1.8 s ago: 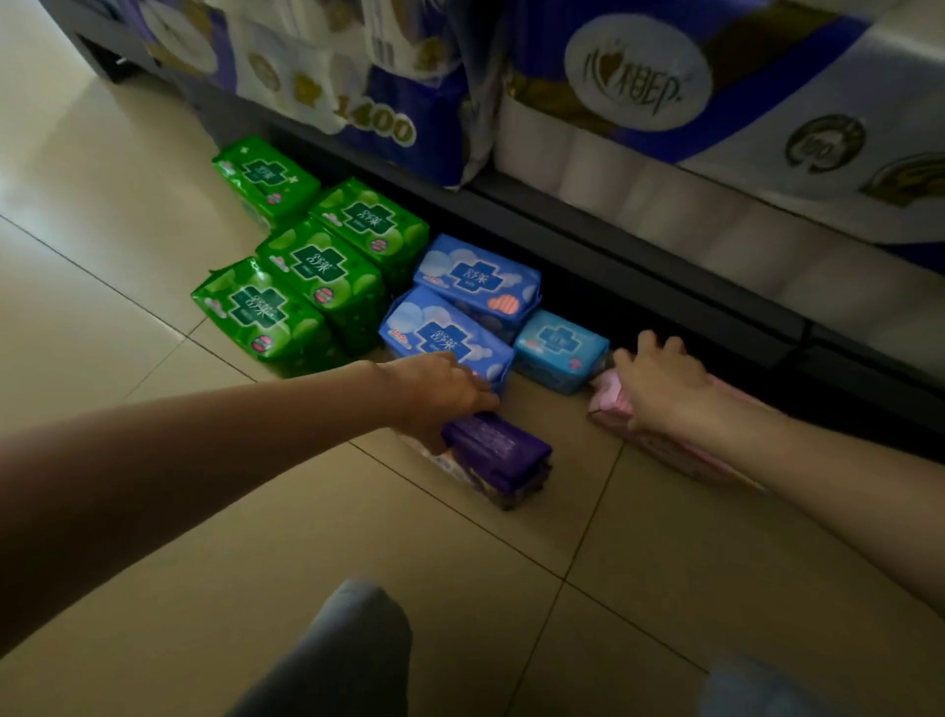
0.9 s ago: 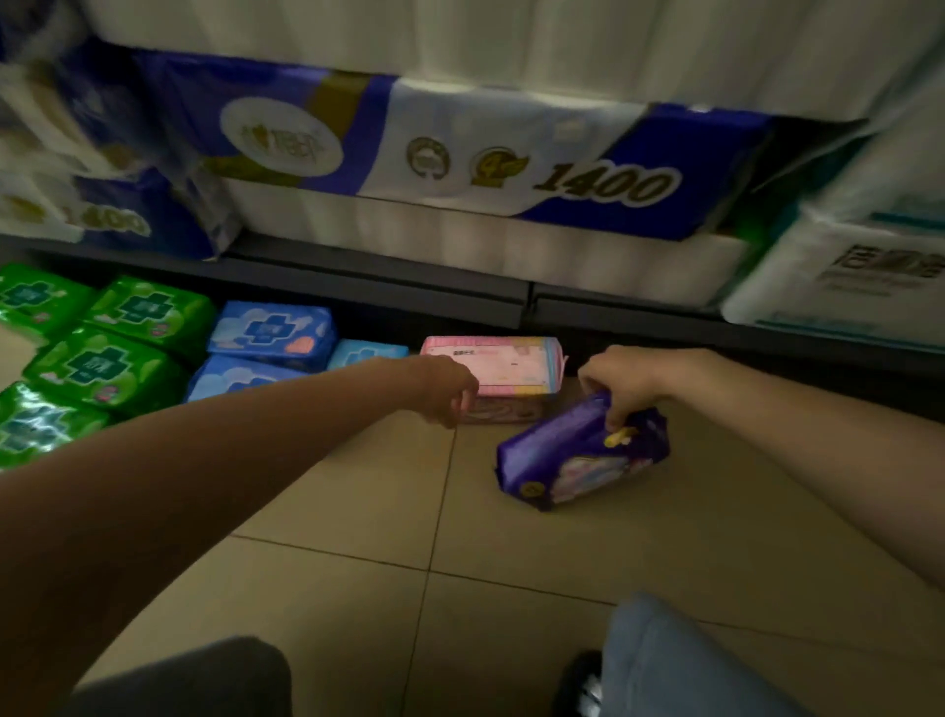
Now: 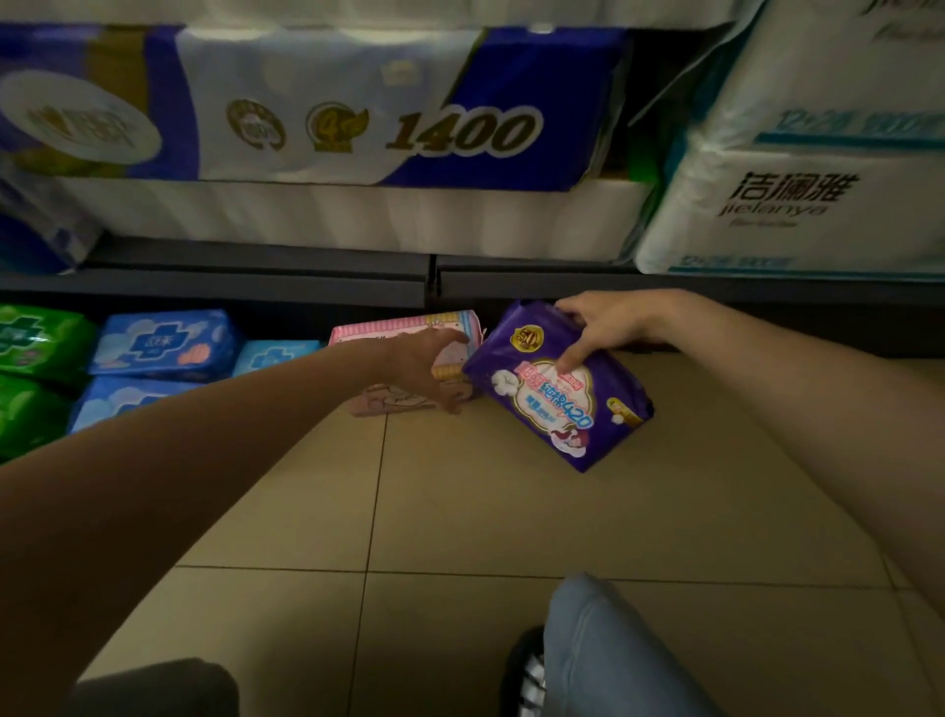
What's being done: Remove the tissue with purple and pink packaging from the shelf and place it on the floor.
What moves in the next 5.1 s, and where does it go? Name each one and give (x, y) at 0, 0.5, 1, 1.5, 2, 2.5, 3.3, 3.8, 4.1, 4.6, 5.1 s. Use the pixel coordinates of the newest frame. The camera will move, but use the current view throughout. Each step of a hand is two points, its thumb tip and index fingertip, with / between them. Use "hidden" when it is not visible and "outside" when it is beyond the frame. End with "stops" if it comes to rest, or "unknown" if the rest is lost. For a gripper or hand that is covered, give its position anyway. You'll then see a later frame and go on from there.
purple tissue pack: (561, 387) (552, 387) (572, 376) (553, 361) stops
purple tissue pack: hidden hidden hidden hidden hidden hidden hidden hidden hidden (257, 286) (383, 339)
cream tissue pack: hidden hidden hidden hidden hidden hidden hidden hidden hidden (227, 444) (299, 446)
left hand: (459, 406)/(467, 335) (469, 395)/(467, 331) (412, 401)/(430, 338) (379, 282)/(401, 273) unknown
right hand: (558, 373)/(549, 338) (556, 378)/(526, 320) (558, 381)/(528, 326) (500, 233)/(477, 199) unknown

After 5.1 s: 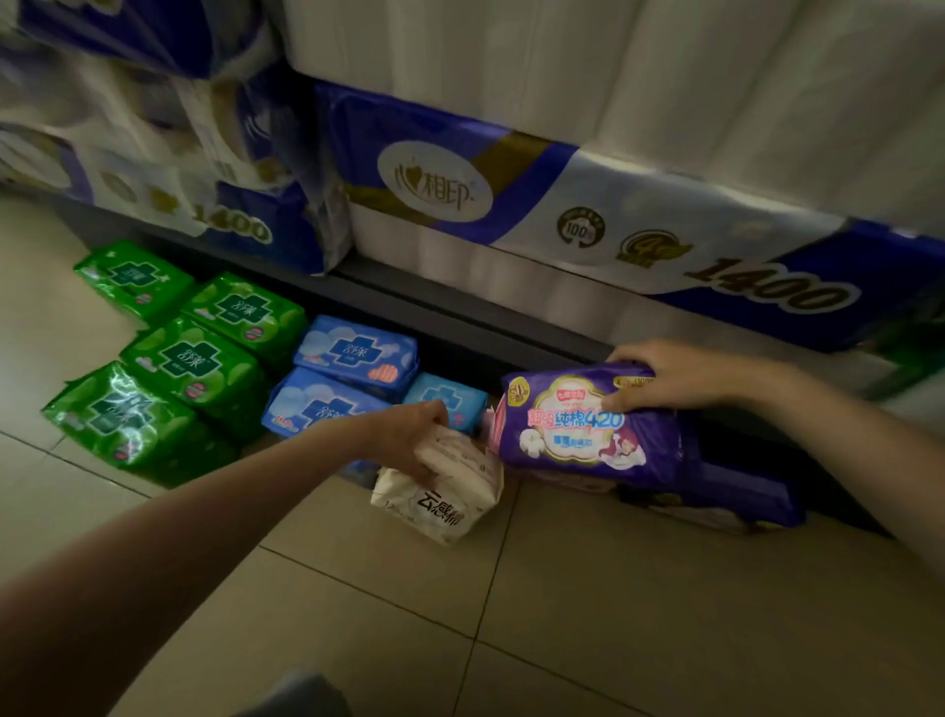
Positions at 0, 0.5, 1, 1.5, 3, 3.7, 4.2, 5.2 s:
purple tissue pack: (727, 500) (727, 500) (727, 500) (727, 500) (727, 500) (848, 509) (894, 534) (894, 534)
pink tissue pack: (561, 478) (561, 478) (561, 478) (561, 478) (582, 444) (624, 475) (666, 471) (654, 477)
purple tissue pack: (591, 427) (617, 449) (695, 525) (773, 527) (790, 569) (860, 572) (864, 605) (864, 605)
cream tissue pack: (439, 485) (410, 517) (410, 517) (410, 517) (410, 517) (410, 517) (410, 517) (534, 429)
left hand: (433, 486)/(447, 427) (555, 449)/(540, 410) (651, 452)/(661, 411) (681, 522)/(667, 475) (543, 477)/(578, 405) (592, 494)/(645, 422) (470, 496)/(520, 444) (502, 414)/(532, 372)
right hand: (595, 403)/(599, 377) (636, 425)/(629, 403) (648, 483)/(640, 425) (736, 490)/(753, 437) (670, 550)/(669, 452) (753, 569)/(754, 449) (643, 537)/(630, 473) (624, 463)/(600, 410)

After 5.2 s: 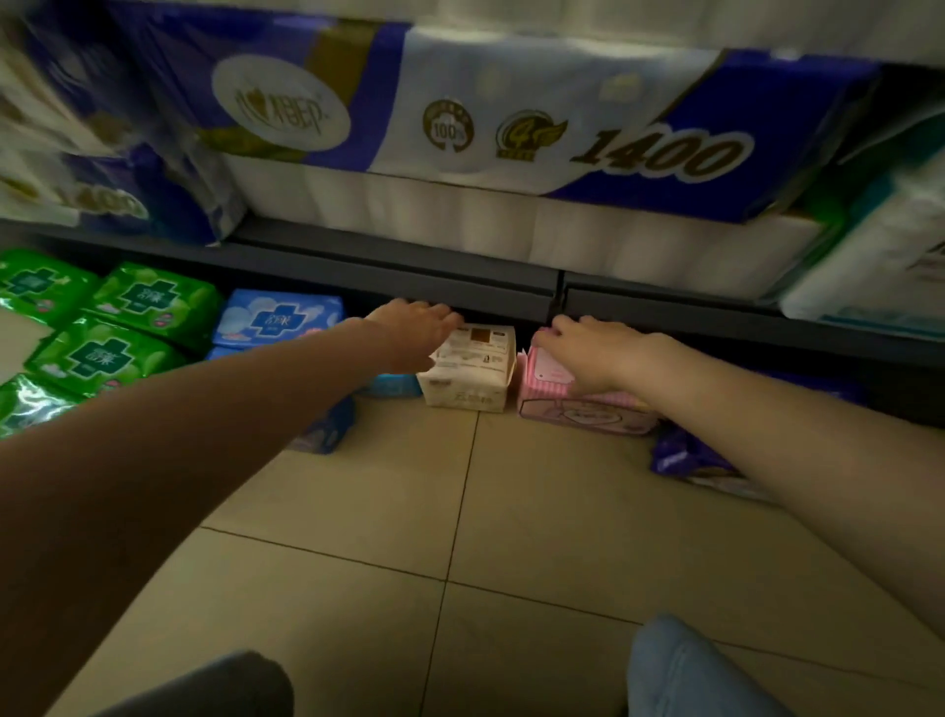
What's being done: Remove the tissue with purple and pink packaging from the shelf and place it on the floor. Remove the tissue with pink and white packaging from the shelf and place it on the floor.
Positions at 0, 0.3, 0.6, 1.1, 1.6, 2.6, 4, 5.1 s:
pink tissue pack: (588, 390) (609, 387) stops
cream tissue pack: (470, 367) (461, 344) stops
pink tissue pack: hidden hidden hidden hidden hidden hidden (228, 360) (393, 429)
cream tissue pack: hidden hidden hidden hidden hidden hidden (439, 447) (463, 470)
left hand: (436, 357)/(462, 309) (425, 180)/(459, 144) unknown
right hand: (563, 383)/(534, 336) (528, 168)/(476, 63) unknown

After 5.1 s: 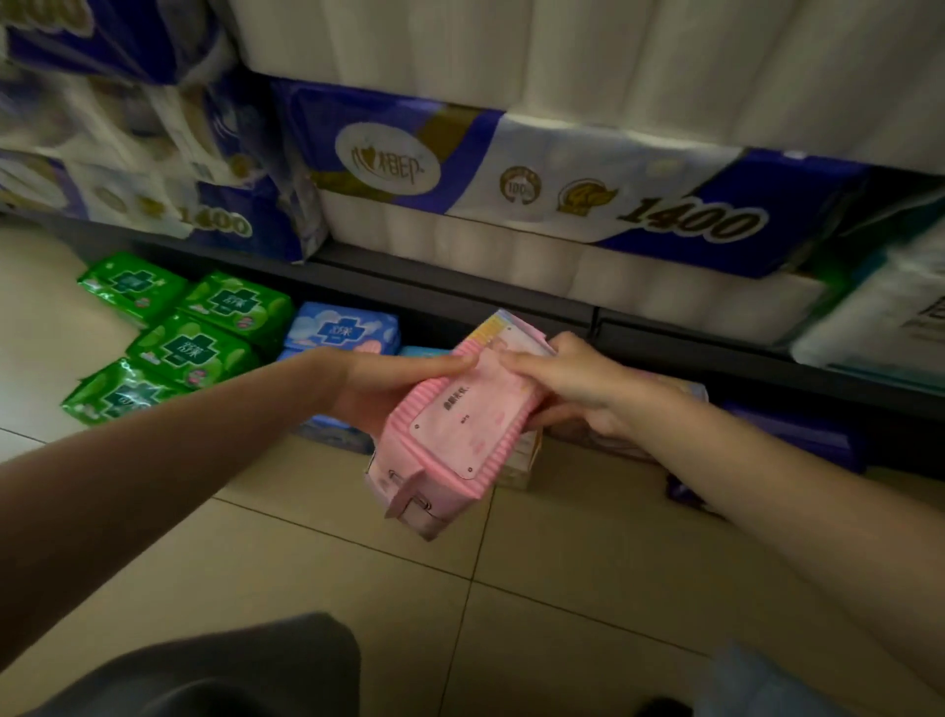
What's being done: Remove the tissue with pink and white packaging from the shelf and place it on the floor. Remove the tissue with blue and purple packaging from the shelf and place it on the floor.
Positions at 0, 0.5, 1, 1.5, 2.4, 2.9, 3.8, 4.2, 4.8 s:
pink tissue pack: (459, 423) (459, 452) (634, 503) (616, 466) hidden hidden hidden (613, 465) (613, 465)
cream tissue pack: (520, 458) (510, 450) (504, 444) (495, 435) hidden hidden hidden (499, 434) (499, 434)
dark blue tissue pack: hidden hidden hidden hidden hidden hidden hidden (139, 154) (357, 424)
purple tissue pack: hidden hidden hidden hidden hidden hidden hidden (402, 178) (516, 358)
left hand: (477, 385)/(485, 424) (495, 410)/(469, 432) (496, 468)/(515, 448) (478, 418)/(502, 403) unknown
right hand: (494, 360)/(524, 356) (544, 459)/(484, 364) (688, 518)/(645, 434) (630, 463)/(609, 402) unknown

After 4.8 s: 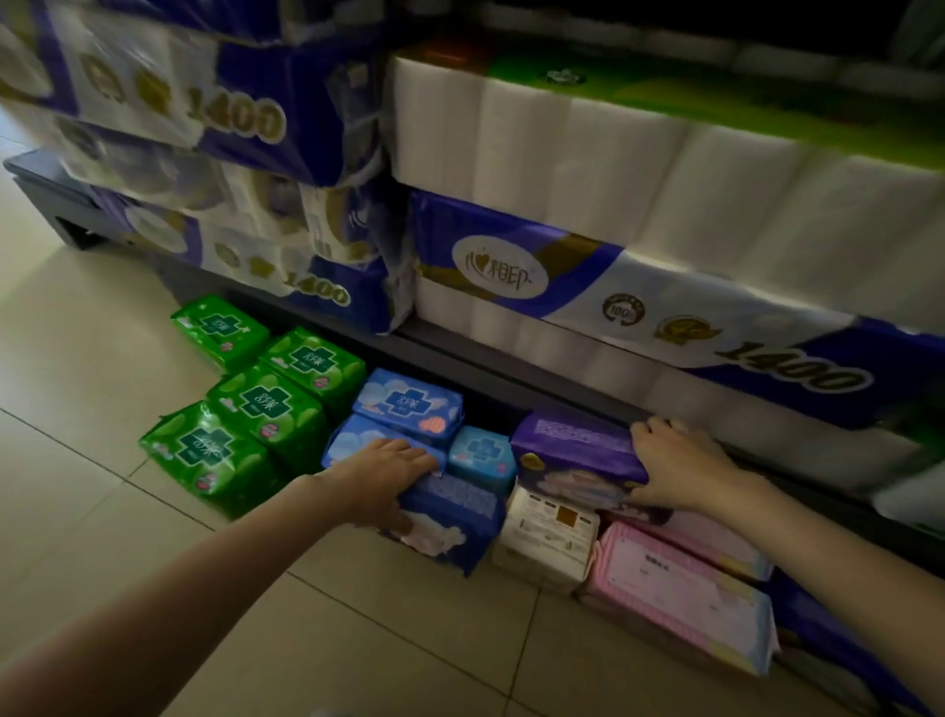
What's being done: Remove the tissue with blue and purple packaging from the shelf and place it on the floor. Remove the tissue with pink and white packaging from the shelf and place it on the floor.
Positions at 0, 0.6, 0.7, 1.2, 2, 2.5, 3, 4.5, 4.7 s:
dark blue tissue pack: (436, 517) (476, 513) (506, 517) (843, 640) (877, 642) outside outside hidden hidden
purple tissue pack: (583, 461) (602, 459) (628, 467) outside outside stops
left hand: (418, 521)/(443, 462) (451, 513)/(473, 466) (477, 509)/(505, 463) (791, 624)/(792, 569) (825, 626)/(822, 585) outside (884, 677)/(899, 628) unknown
right hand: (614, 493)/(624, 431) (616, 470)/(619, 431) (644, 480)/(638, 432) outside (914, 704)/(912, 653) outside outside unknown

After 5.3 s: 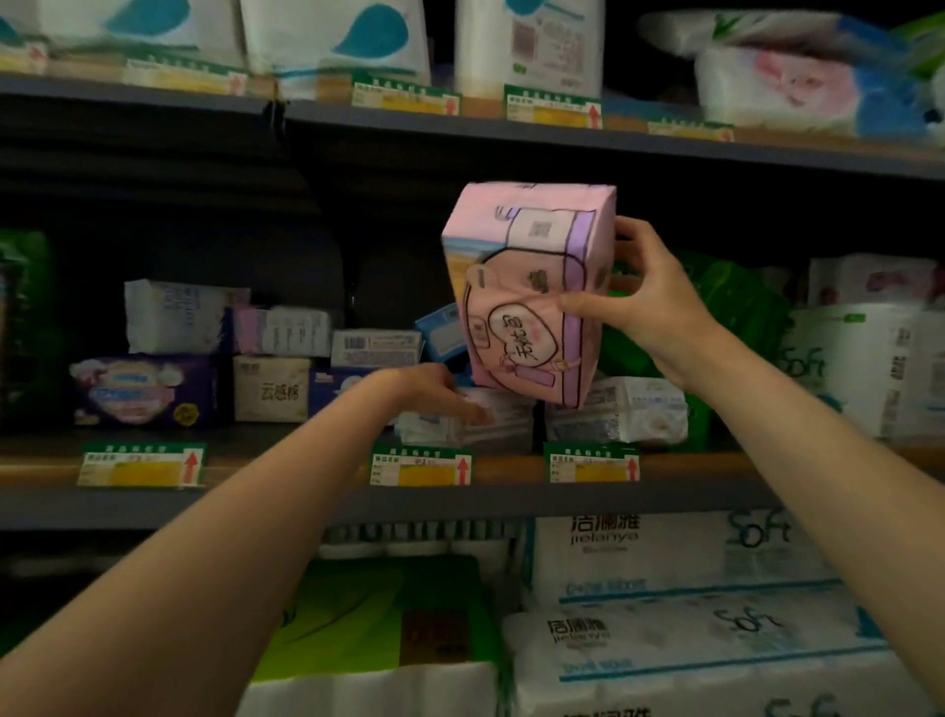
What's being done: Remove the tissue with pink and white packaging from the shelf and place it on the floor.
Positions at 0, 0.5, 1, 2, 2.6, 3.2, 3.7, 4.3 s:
pink tissue pack: (532, 293) (524, 291) outside outside outside outside stops
white and pink cotton tissue pack: (467, 421) (326, 317) outside outside outside outside outside outside
left hand: (488, 411)/(461, 390) (343, 363)/(271, 288) outside outside outside outside outside outside
right hand: (549, 298)/(590, 222) (554, 262)/(563, 247) outside/(368, 696) outside outside outside outside outside

